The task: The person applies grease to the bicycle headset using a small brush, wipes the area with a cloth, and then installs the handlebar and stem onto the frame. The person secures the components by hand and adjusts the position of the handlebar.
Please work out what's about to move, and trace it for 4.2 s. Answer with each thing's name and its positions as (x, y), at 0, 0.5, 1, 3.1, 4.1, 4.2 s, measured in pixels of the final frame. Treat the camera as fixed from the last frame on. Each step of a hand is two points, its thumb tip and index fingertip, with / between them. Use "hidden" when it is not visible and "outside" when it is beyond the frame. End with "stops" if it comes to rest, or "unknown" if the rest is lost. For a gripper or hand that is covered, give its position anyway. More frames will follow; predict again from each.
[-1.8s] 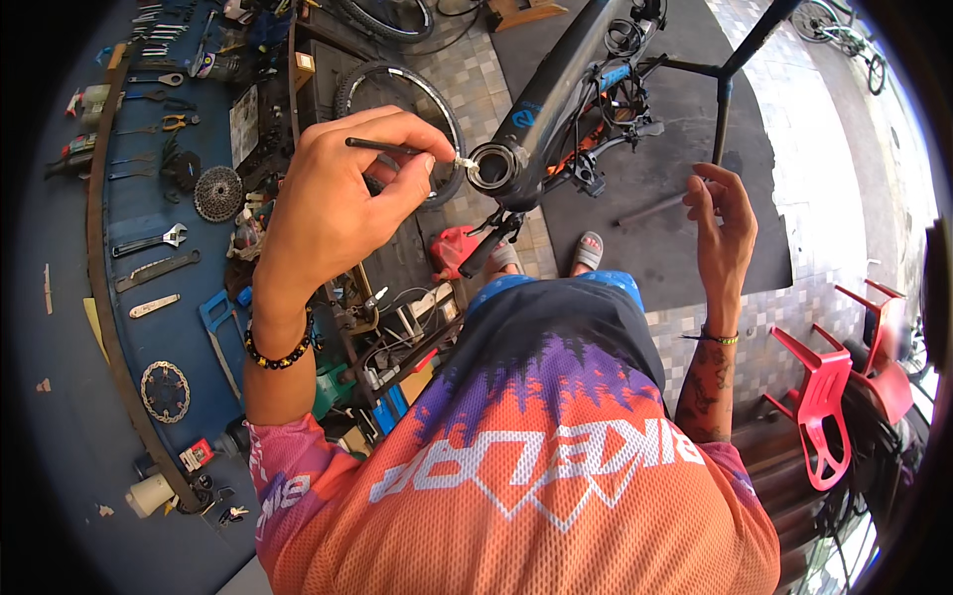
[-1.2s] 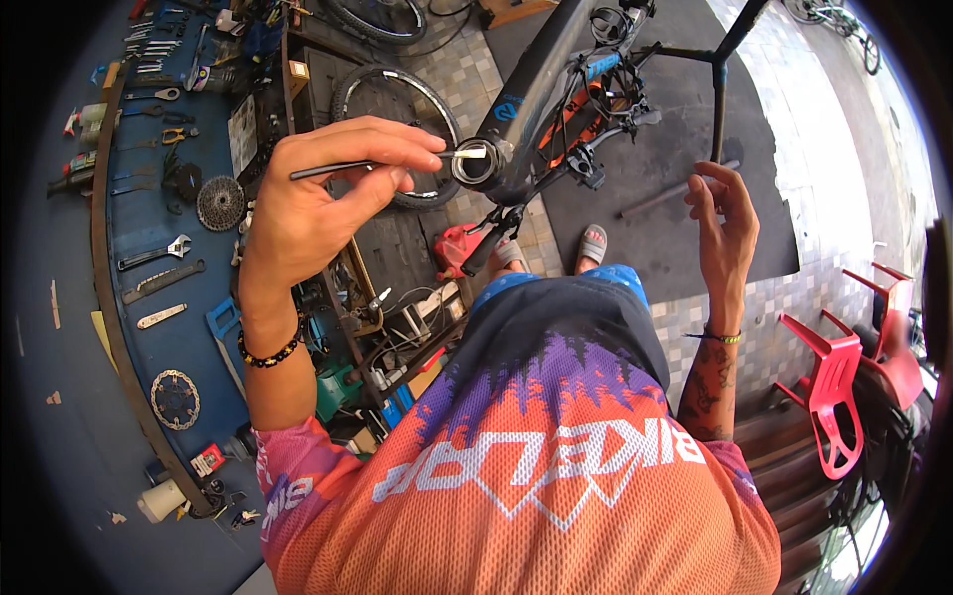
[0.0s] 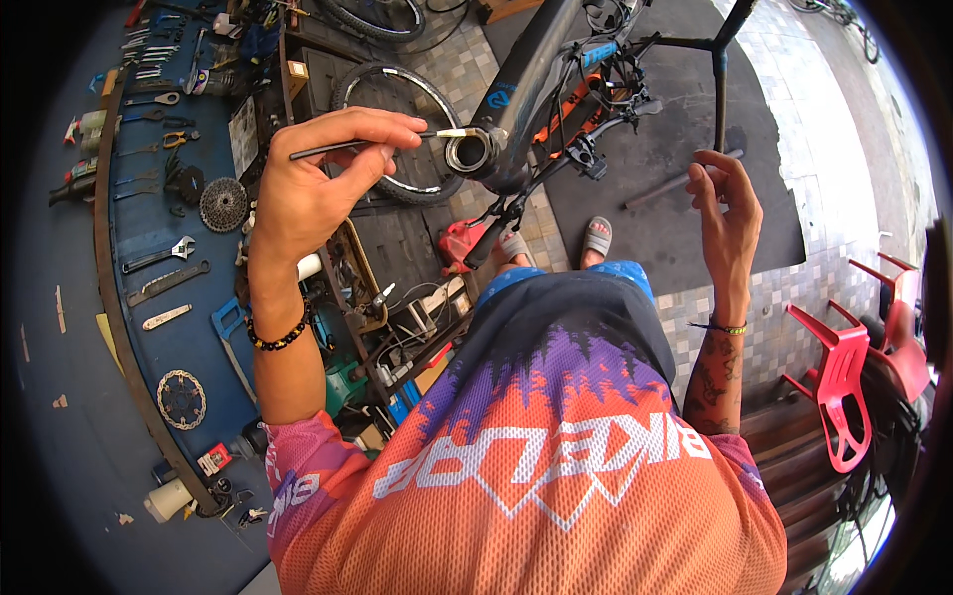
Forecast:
small black-handled brush: (380, 140) (370, 150) (393, 117) hidden (447, 316) (452, 318)
round grease jar: hidden hidden hidden (286, 207) (587, 213) (591, 215)
left hand: (379, 149)/(411, 138) (383, 154)/(402, 141) (414, 124)/(425, 118) (281, 205)/(259, 202) (511, 313)/(510, 249) (521, 307)/(517, 246)
right hand: (693, 168)/(697, 156) (693, 171)/(697, 160) (699, 176)/(702, 165) (508, 290)/(527, 286) (585, 304)/(561, 165) (587, 305)/(563, 168)

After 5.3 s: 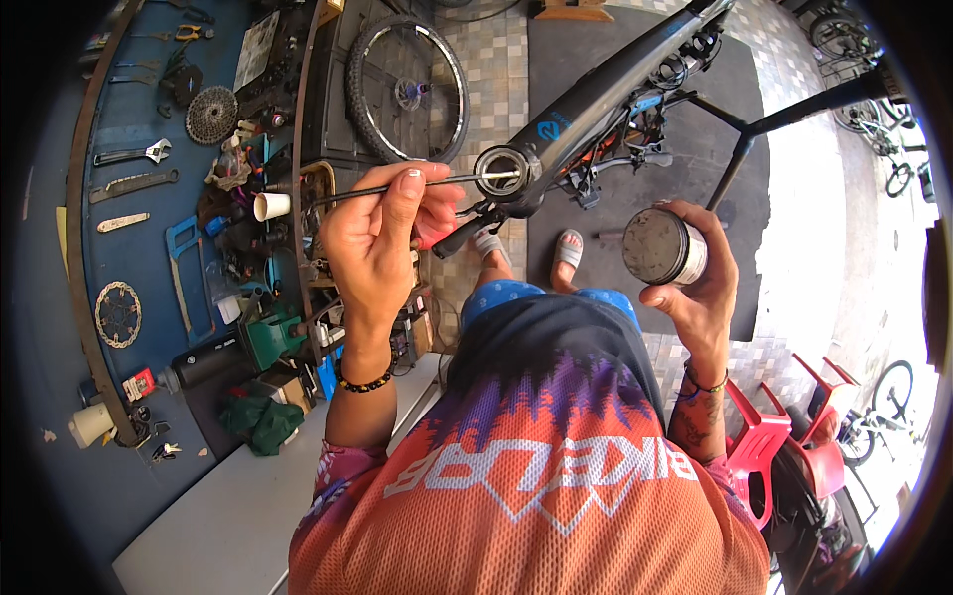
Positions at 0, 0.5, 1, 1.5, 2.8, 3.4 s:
small black-handled brush: (417, 184) (425, 159) (453, 100) (513, 97) (491, 89) (481, 108)
round grease jar: (664, 247) (669, 248) (675, 249) (687, 255) (692, 264) (696, 266)
left hand: (401, 170)/(427, 162) (405, 141)/(437, 150) (468, 74)/(465, 115) (538, 132)/(514, 124) (521, 130)/(514, 122) (513, 89)/(484, 104)
right hand: (633, 307)/(666, 209) (637, 307)/(671, 210) (648, 302)/(677, 215) (658, 307)/(687, 221) (661, 312)/(694, 228) (664, 316)/(698, 229)

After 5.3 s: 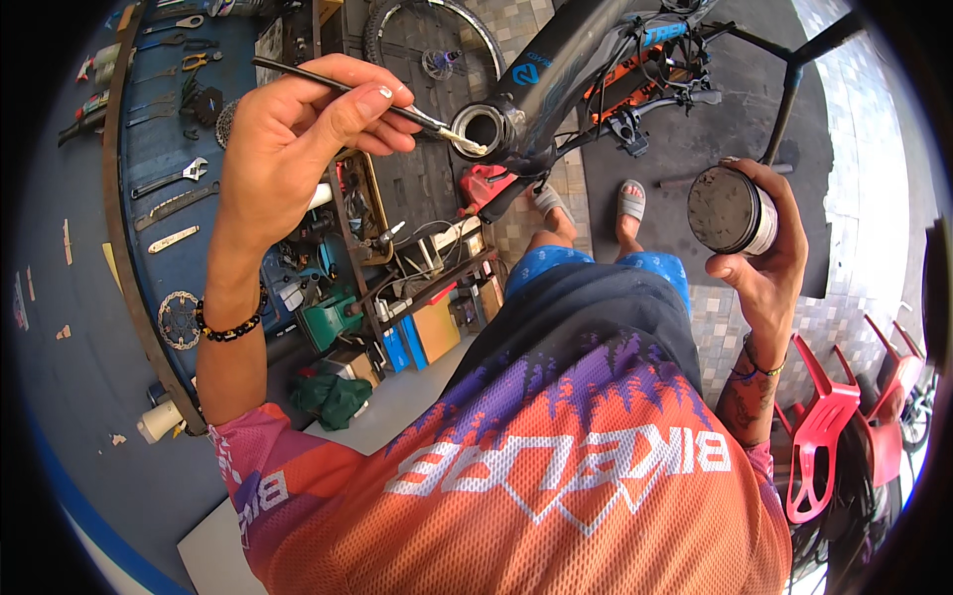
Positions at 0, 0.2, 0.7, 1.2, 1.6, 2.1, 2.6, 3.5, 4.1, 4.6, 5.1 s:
small black-handled brush: (372, 100) (373, 105) (368, 100) (377, 84) (343, 104) (383, 306) (304, 248) (328, 243) (330, 240) (270, 164) hidden
round grease jar: hidden (732, 211) (734, 209) (737, 209) (724, 206) (467, 270) (310, 230) (340, 236) (341, 219) (271, 164) (309, 135)
left hand: (376, 94)/(400, 97) (378, 99)/(404, 101) (394, 107)/(412, 101) (411, 101)/(438, 82) (367, 123)/(389, 101) (515, 322)/(473, 205) (342, 236)/(304, 178) (369, 239)/(331, 177) (375, 230)/(331, 175) (293, 159)/(278, 151) (329, 135)/(314, 124)

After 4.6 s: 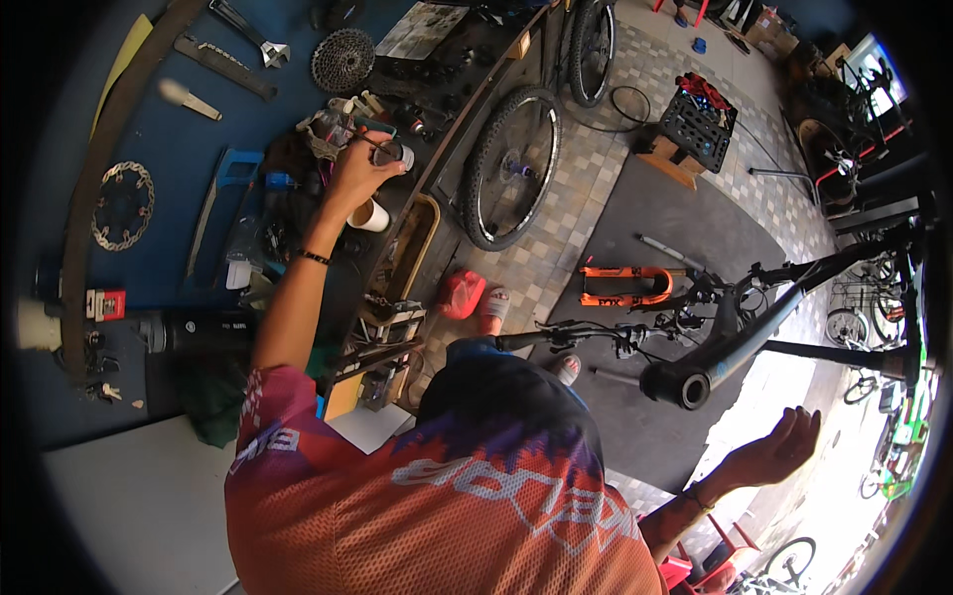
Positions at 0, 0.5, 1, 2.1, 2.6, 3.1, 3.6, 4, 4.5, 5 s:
round grease jar: (395, 156) (411, 145) stops
brown cloth: hidden hidden hidden (279, 101) (311, 171) (361, 304) (392, 230) (425, 147) (440, 128) (408, 112)
silver headset bearing ring: hidden hidden (456, 106) (456, 106) (456, 106) (456, 106) (441, 59) (433, 64) (442, 72) hidden
left hand: (404, 166)/(392, 140) (418, 161)/(412, 135) (289, 146)/(287, 143) (253, 87)/(264, 82) (280, 154)/(294, 145) (314, 277)/(323, 270) (373, 226)/(378, 216) (423, 152)/(428, 130) (407, 102)/(426, 84) (441, 126)/(437, 99)
right hand: (793, 416)/(796, 410) (707, 396)/(724, 386) (714, 378)/(733, 377) (230, 155)/(262, 148) (487, 112)/(491, 111) (465, 101)/(455, 98) (446, 64)/(448, 65) (458, 71)/(453, 59) (516, 134)/(502, 142) (464, 85)/(465, 59)

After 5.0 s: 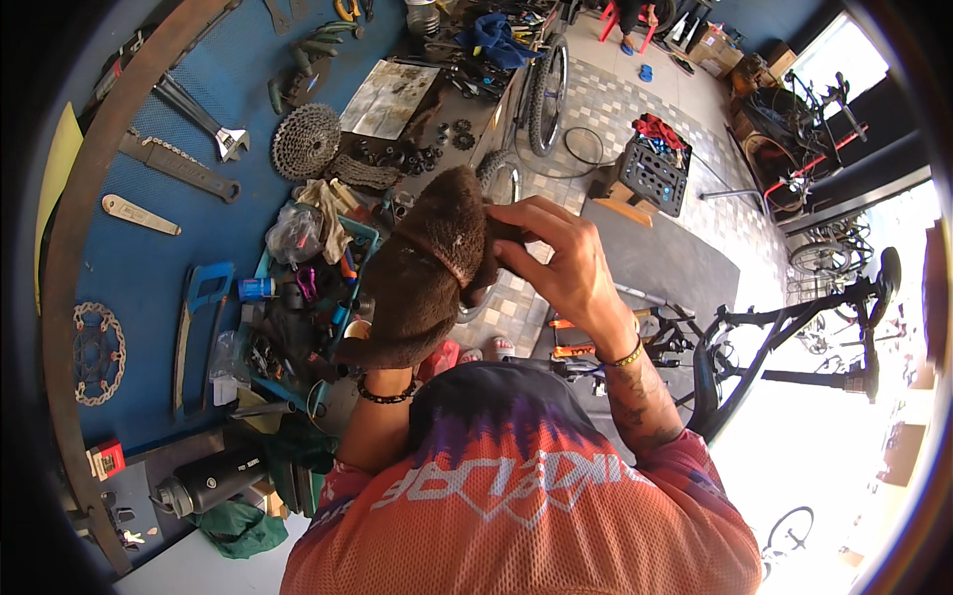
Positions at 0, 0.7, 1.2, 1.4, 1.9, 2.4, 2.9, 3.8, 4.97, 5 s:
brown cloth: (426, 268) (444, 290) (451, 295) (452, 297) (546, 287) (530, 305) (554, 320) (553, 306) (592, 332) (586, 331)
left hand: (455, 271)/(449, 240) (501, 268)/(484, 218) (468, 306)/(466, 272) (512, 288)/(505, 247) (557, 286)/(552, 241) (595, 301)/(590, 252) (618, 324)/(614, 269) (608, 310)/(617, 257) (609, 351)/(620, 310) (610, 351)/(620, 310)
right hand: (499, 250)/(496, 214) (523, 265)/(527, 236) (512, 298)/(523, 250) (528, 283)/(535, 246) (618, 262)/(608, 229) (578, 299)/(587, 269) (595, 315)/(606, 285) (595, 309)/(598, 278) (629, 348)/(639, 324) (626, 349)/(639, 326)

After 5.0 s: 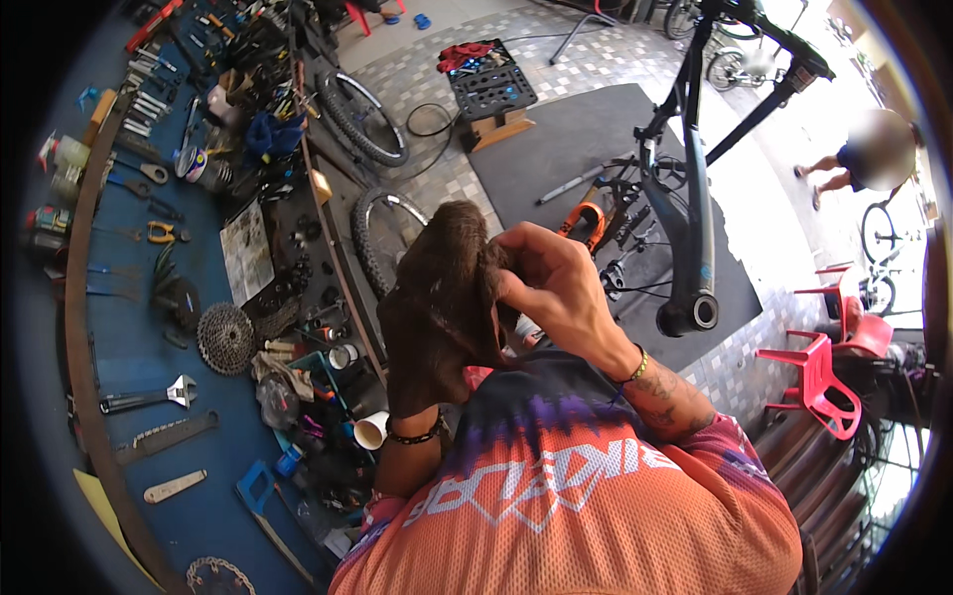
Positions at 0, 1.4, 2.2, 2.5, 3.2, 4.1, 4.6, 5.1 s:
brown cloth: (444, 305) (431, 314) (427, 317) (427, 313) (394, 378) (436, 412) (416, 402) (371, 384)
silver headset bearing ring: hidden hidden (482, 257) (499, 241) (443, 315) (329, 293) stops
black headset spacer ring: hidden hidden hidden hidden (296, 281) (304, 290) (308, 295) (273, 388)
left hand: (483, 298)/(460, 258) (455, 326)/(433, 282) (421, 319)/(384, 280) (461, 323)/(432, 276) (417, 342)/(387, 321) (423, 400)/(417, 385) (385, 405)/(402, 364) (367, 393)/(357, 368)
right hand: (494, 284)/(490, 252) (472, 272)/(463, 256) (453, 272)/(447, 268) (470, 271)/(463, 255) (435, 289)/(420, 272) (335, 279)/(320, 285) (332, 285)/(313, 281) (355, 344)/(314, 339)

